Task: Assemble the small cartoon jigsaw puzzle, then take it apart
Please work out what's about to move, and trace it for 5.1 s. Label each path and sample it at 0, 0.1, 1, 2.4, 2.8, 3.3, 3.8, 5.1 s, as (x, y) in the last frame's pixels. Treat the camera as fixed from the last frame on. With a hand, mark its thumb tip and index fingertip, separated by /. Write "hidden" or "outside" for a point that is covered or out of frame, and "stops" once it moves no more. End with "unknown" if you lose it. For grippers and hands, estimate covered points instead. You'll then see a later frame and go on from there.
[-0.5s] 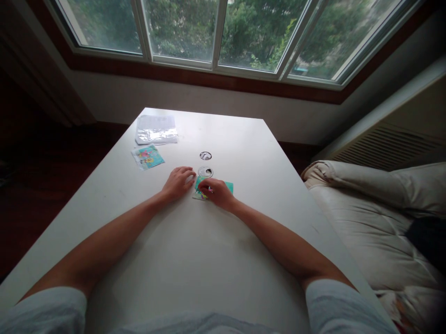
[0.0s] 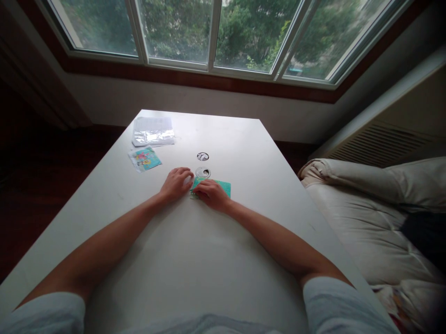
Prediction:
left hand: (193, 182)/(195, 178) (193, 182)/(195, 178) (193, 192)/(194, 191) (193, 192)/(195, 190) (193, 192)/(194, 192) (193, 192)/(197, 193) (190, 201)/(195, 197) (199, 195)/(200, 180)
right hand: (196, 192)/(193, 195) (196, 192)/(193, 193) (201, 193)/(199, 192) (200, 193)/(199, 192) (200, 193)/(199, 193) (200, 193)/(199, 193) (200, 193)/(199, 193) (205, 189)/(200, 183)

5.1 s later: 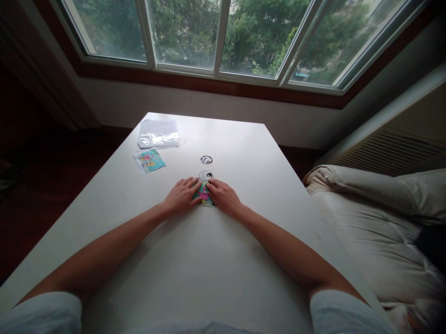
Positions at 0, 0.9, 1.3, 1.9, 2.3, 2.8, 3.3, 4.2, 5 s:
left hand: (202, 199)/(203, 184) (200, 202)/(203, 186) (205, 213)/(208, 192) (203, 202)/(201, 184) (194, 193)/(196, 180) (193, 192)/(199, 184) (199, 198)/(204, 193) (201, 199)/(201, 202) (203, 205)/(207, 189)
right hand: (208, 193)/(203, 187) (211, 209)/(211, 188) (211, 206)/(212, 188) (207, 204)/(211, 185) (205, 217)/(196, 201) (208, 208)/(201, 204) (213, 198)/(212, 192) (207, 201)/(208, 195) (212, 200)/(207, 194)

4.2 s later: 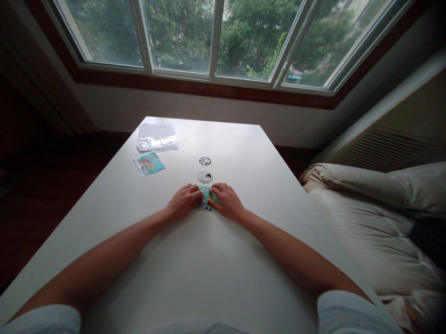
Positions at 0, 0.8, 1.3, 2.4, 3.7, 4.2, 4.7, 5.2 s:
small turquoise cartoon jigsaw puzzle: (206, 198) (207, 195) (208, 197) (234, 173) stops
left hand: (202, 198)/(202, 201) (205, 204)/(208, 189) (201, 203)/(202, 185) (199, 194)/(198, 178) (200, 200)/(202, 179) unknown
right hand: (208, 200)/(209, 194) (213, 199)/(208, 193) (218, 202)/(214, 198) (230, 179)/(232, 170) (207, 201)/(206, 182) (207, 205)/(207, 186) unknown

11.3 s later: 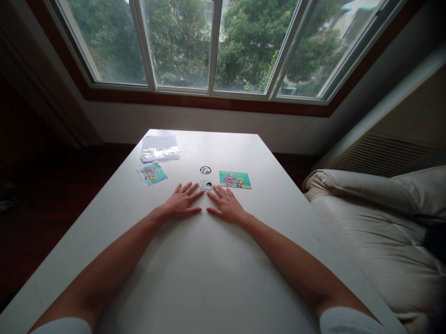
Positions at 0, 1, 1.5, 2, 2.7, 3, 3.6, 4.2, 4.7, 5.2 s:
small turquoise cartoon jigsaw puzzle: (235, 180) (235, 180) (231, 179) (210, 190) (204, 195) (201, 194) (191, 187) (181, 181) stops
left hand: (201, 210)/(205, 191) (197, 196)/(197, 198) (193, 196)/(194, 197) (195, 197)/(195, 193) (198, 202)/(199, 182) (195, 192)/(194, 175) (184, 180)/(181, 169) (178, 174)/(178, 169) (176, 176)/(177, 172) (177, 175)/(175, 179)

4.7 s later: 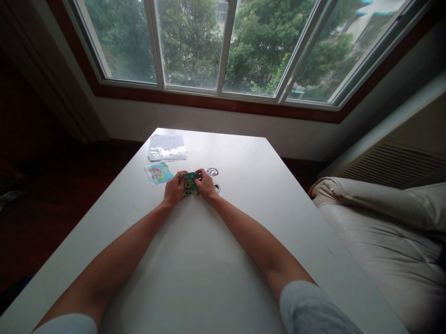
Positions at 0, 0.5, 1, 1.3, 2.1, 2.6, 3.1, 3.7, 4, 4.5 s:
small turquoise cartoon jigsaw puzzle: (190, 184) (190, 185) (191, 189) (190, 190) stops
left hand: (186, 178)/(187, 173) (187, 177)/(184, 180) (189, 181)/(189, 177) (188, 181)/(188, 179) (186, 180)/(188, 180) (187, 178)/(186, 185) (186, 180)/(188, 181) stops
right hand: (196, 179)/(194, 174) (195, 182)/(194, 179) (195, 180)/(194, 178) (195, 180)/(193, 179) (192, 179)/(190, 180) (191, 181)/(189, 181) (190, 184)/(189, 184) (193, 183)/(189, 182) stops

